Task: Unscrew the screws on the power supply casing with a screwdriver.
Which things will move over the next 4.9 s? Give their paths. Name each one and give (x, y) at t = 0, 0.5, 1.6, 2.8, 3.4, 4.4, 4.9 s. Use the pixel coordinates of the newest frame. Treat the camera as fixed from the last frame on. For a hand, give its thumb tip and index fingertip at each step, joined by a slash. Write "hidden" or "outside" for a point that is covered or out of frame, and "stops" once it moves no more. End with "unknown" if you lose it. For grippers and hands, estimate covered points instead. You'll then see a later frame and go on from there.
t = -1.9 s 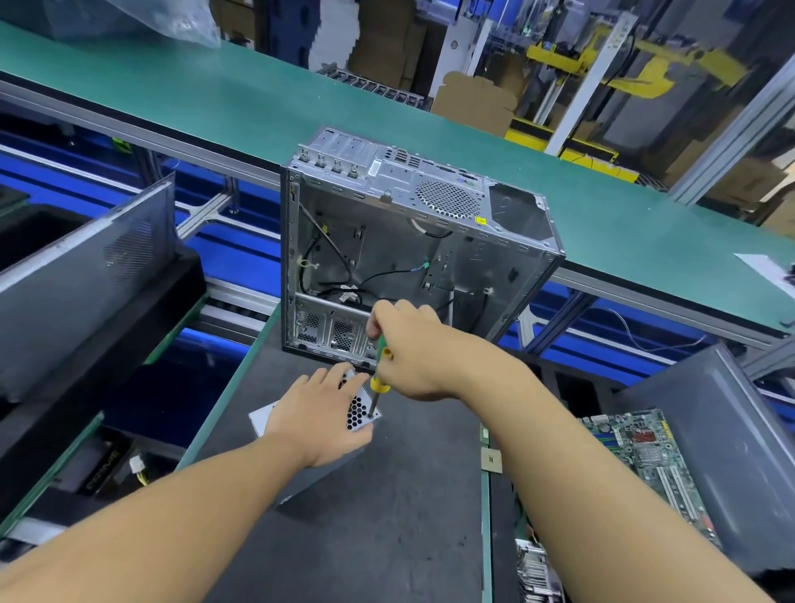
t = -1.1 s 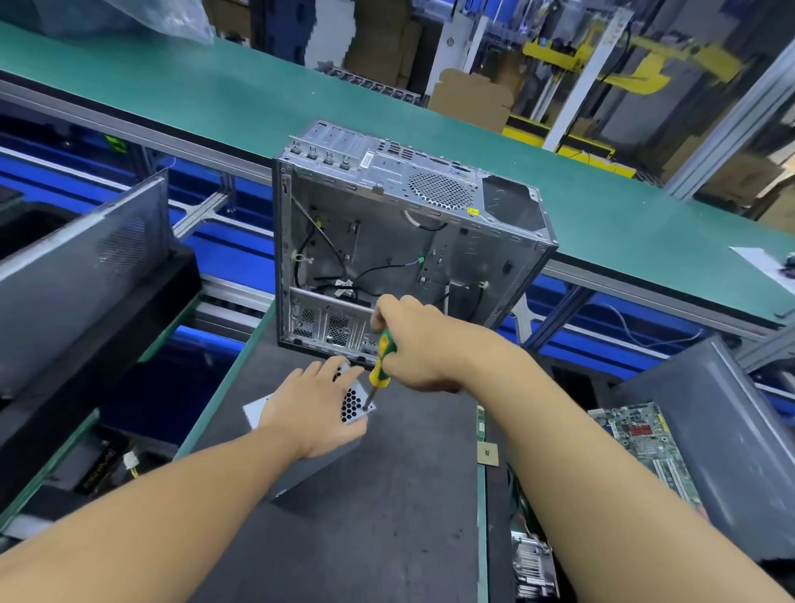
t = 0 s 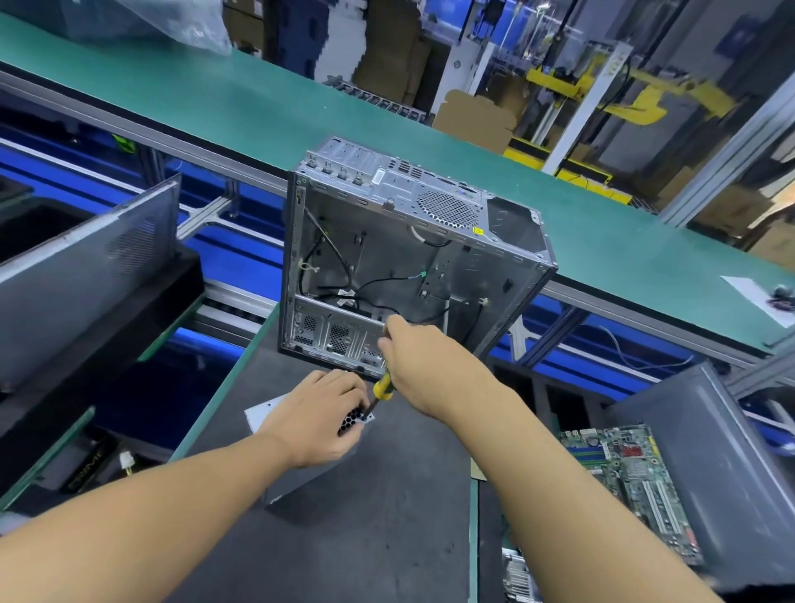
green and yellow screwdriver: (383, 389) (374, 379) (385, 385) (620, 586) (627, 591) (385, 402) (339, 368)
power supply unit with yellow wires: (311, 438) (311, 436) (322, 444) (304, 418) (304, 418) (301, 427) (294, 430)
left hand: (363, 422)/(362, 414) (367, 415)/(363, 412) (370, 417)/(365, 400) (479, 548)/(478, 557) (515, 518)/(530, 519) (341, 390)/(311, 338) (305, 395)/(327, 398)
right hand: (384, 343)/(395, 348) (383, 366)/(368, 346) (402, 360)/(399, 359) (655, 563)/(654, 569) (649, 551)/(656, 553) (403, 353)/(410, 361) (363, 324)/(368, 335)

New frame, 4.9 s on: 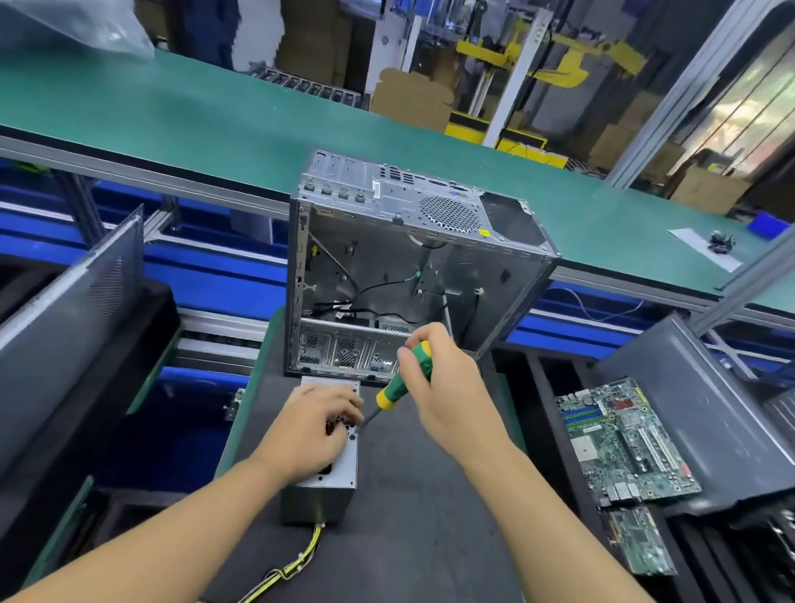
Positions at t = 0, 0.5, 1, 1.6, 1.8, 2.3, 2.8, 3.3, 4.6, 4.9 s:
green and yellow screwdriver: (389, 397) (383, 398) (364, 405) (367, 401) (369, 402) (366, 410) (376, 411) (371, 404) (370, 400) (363, 404)
left hand: (337, 422)/(360, 419) (353, 436)/(353, 437) (335, 403)/(347, 383) (333, 389)/(328, 384) (333, 389)/(327, 387) (322, 403)/(322, 388) (325, 399)/(319, 383) (330, 390)/(322, 385) (329, 391)/(322, 385) (321, 402)/(318, 383)
right hand: (404, 348)/(410, 358) (391, 352)/(400, 362) (340, 353)/(382, 355) (369, 361)/(372, 358) (365, 359)/(378, 355) (331, 368)/(362, 358) (348, 366)/(370, 360) (360, 357)/(371, 350) (348, 346)/(381, 346) (334, 362)/(365, 350)

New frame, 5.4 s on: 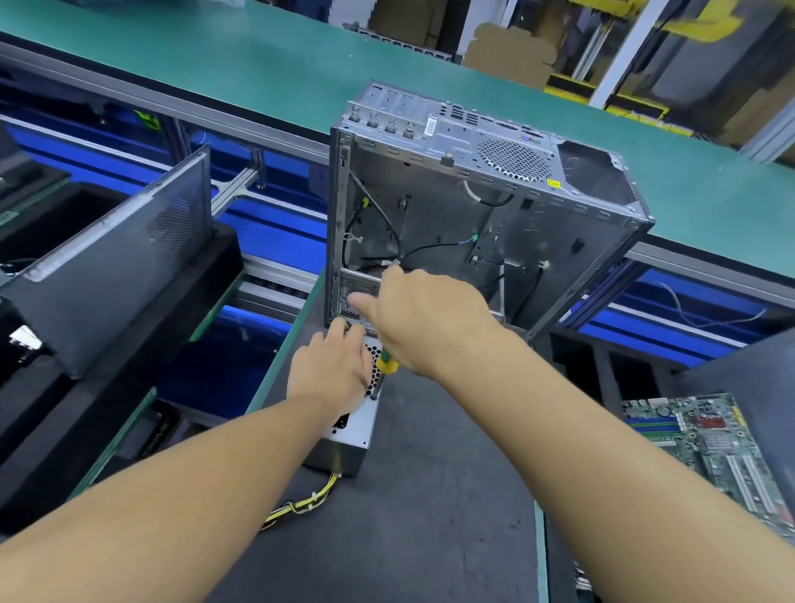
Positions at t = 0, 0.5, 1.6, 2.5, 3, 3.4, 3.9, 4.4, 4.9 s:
left hand: (353, 353)/(352, 331) (358, 345)/(353, 340) (351, 354)/(350, 340) (351, 362)/(351, 336) (352, 357)/(350, 348) (349, 363)/(353, 350) (352, 354)/(352, 340) (353, 350)/(353, 334) (356, 349)/(355, 330)
right hand: (362, 295)/(395, 301) (383, 307)/(396, 305) (364, 320)/(387, 305) (348, 317)/(373, 315) (356, 308)/(380, 309) (352, 318)/(383, 306) (370, 316)/(377, 312) (368, 306)/(398, 304) (376, 326)/(381, 314)

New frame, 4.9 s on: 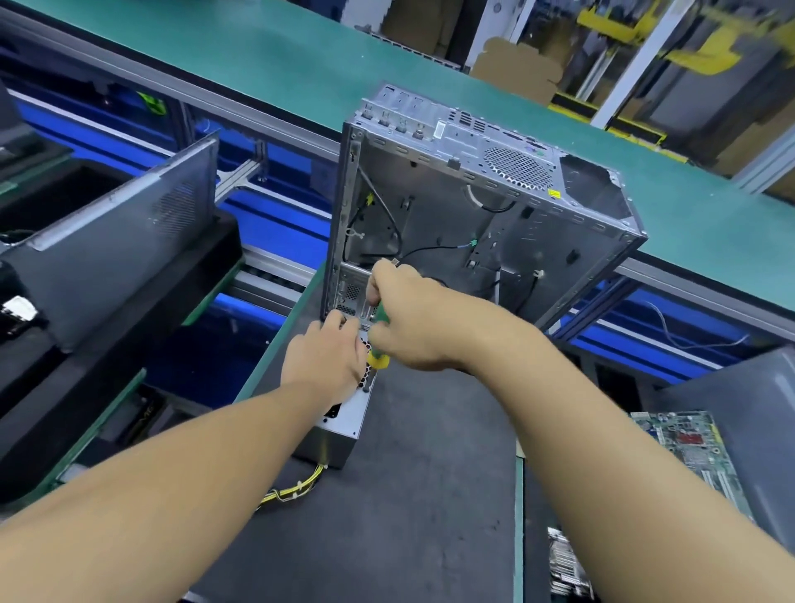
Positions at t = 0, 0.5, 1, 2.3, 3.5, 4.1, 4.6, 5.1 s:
green and yellow screwdriver: (378, 358) (378, 358) (379, 355) (401, 355) (450, 370) (462, 534) (431, 534) (372, 546)
power supply unit with yellow wires: (340, 403) (334, 394) (336, 397) (338, 401) (356, 400) (397, 424) (384, 418) (413, 428)
left hand: (351, 342)/(351, 324) (330, 367)/(354, 373) (364, 390)/(365, 385) (370, 373)/(363, 377) (370, 416)/(362, 364) (391, 418)/(339, 410) (383, 408)/(344, 397) (417, 430)/(408, 369)
right hand: (376, 318)/(381, 306) (379, 338)/(382, 311) (357, 308)/(385, 303) (409, 328)/(403, 306) (475, 336)/(471, 325) (450, 438)/(441, 462) (415, 447)/(407, 453) (385, 457)/(385, 462)

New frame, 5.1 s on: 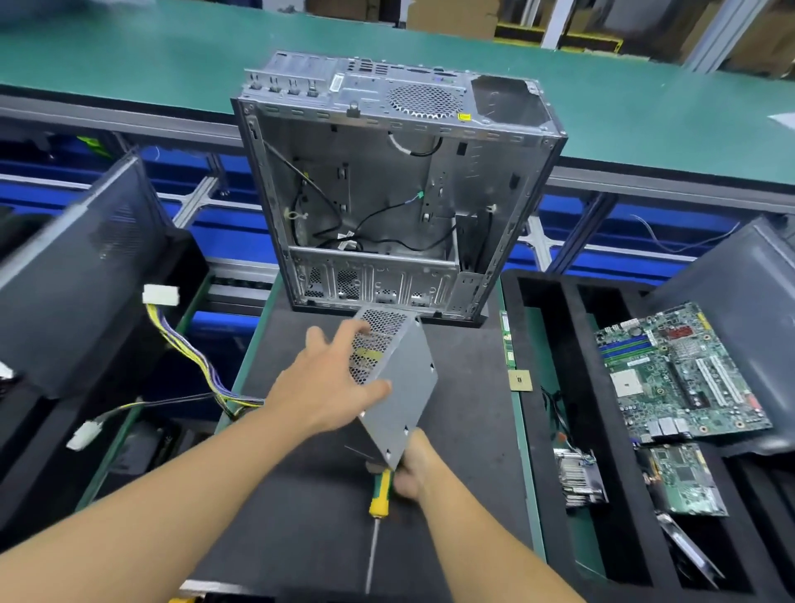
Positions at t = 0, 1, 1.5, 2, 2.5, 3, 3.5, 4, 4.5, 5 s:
green and yellow screwdriver: (380, 502) (502, 470) hidden hidden hidden (476, 444) (439, 449) (428, 453) (433, 465) (436, 461)
power supply unit with yellow wires: (391, 385) (357, 395) (354, 395) (354, 395) (360, 396) (362, 393) (352, 397) (349, 394) (348, 402) (360, 375)
left hand: (387, 384)/(369, 330) (333, 396)/(320, 379) (507, 440)/(510, 446) (493, 438)/(504, 437) (352, 449)/(383, 341) (365, 376)/(354, 401) (356, 405)/(346, 334) (309, 464)/(341, 327) (350, 360)/(359, 364) (348, 331)/(337, 355)
right hand: (377, 420)/(376, 424) (457, 391)/(452, 399) (580, 437)/(577, 445) (629, 491)/(603, 489) (434, 412)/(425, 410) (431, 352)/(425, 367) (379, 360)/(380, 356) (388, 356)/(385, 359) (389, 357)/(381, 369) (384, 364)/(381, 386)

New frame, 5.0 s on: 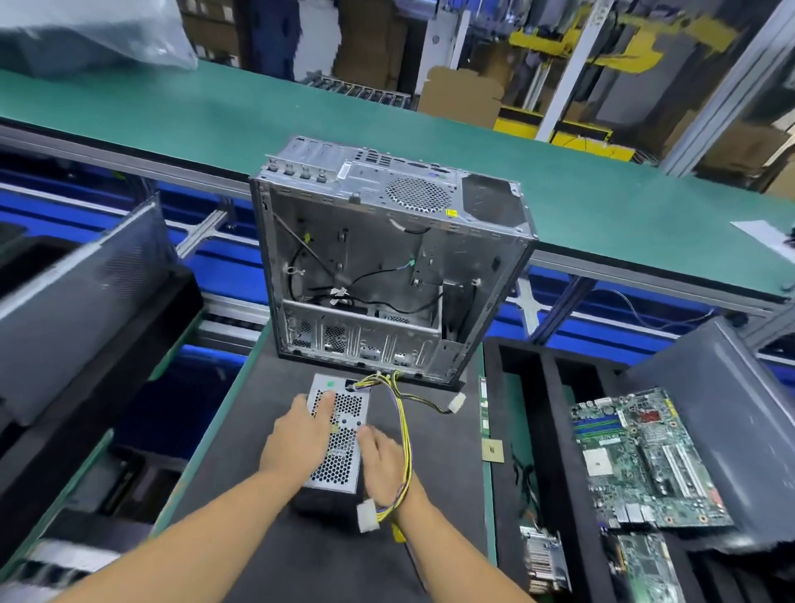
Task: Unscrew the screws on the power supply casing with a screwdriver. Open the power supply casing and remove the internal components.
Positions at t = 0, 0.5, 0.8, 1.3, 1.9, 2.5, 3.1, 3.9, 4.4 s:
green and yellow screwdriver: (399, 533) (415, 543) (425, 549) (442, 559) (489, 554) (471, 540) outside outside outside
power supply unit with yellow wires: (334, 435) (331, 435) (332, 436) (271, 448) (319, 496) (328, 470) stops
gray metal power supply cover: hidden hidden hidden (370, 452) (429, 432) (482, 378) (526, 441) (575, 461) (568, 468)
left hand: (328, 390)/(315, 411) (322, 389)/(312, 406) (323, 391)/(310, 404) (222, 381)/(246, 395) (313, 459)/(307, 427) (415, 380)/(434, 409) (491, 420)/(480, 424) (537, 440)/(541, 437) (511, 430)/(515, 427)
right hand: (359, 426)/(353, 448) (370, 430)/(361, 449) (358, 489)/(362, 475) (402, 466)/(415, 481) (468, 458)/(462, 470) (486, 430)/(491, 442) (540, 589)/outside (554, 543)/(549, 555) (552, 543)/(545, 554)

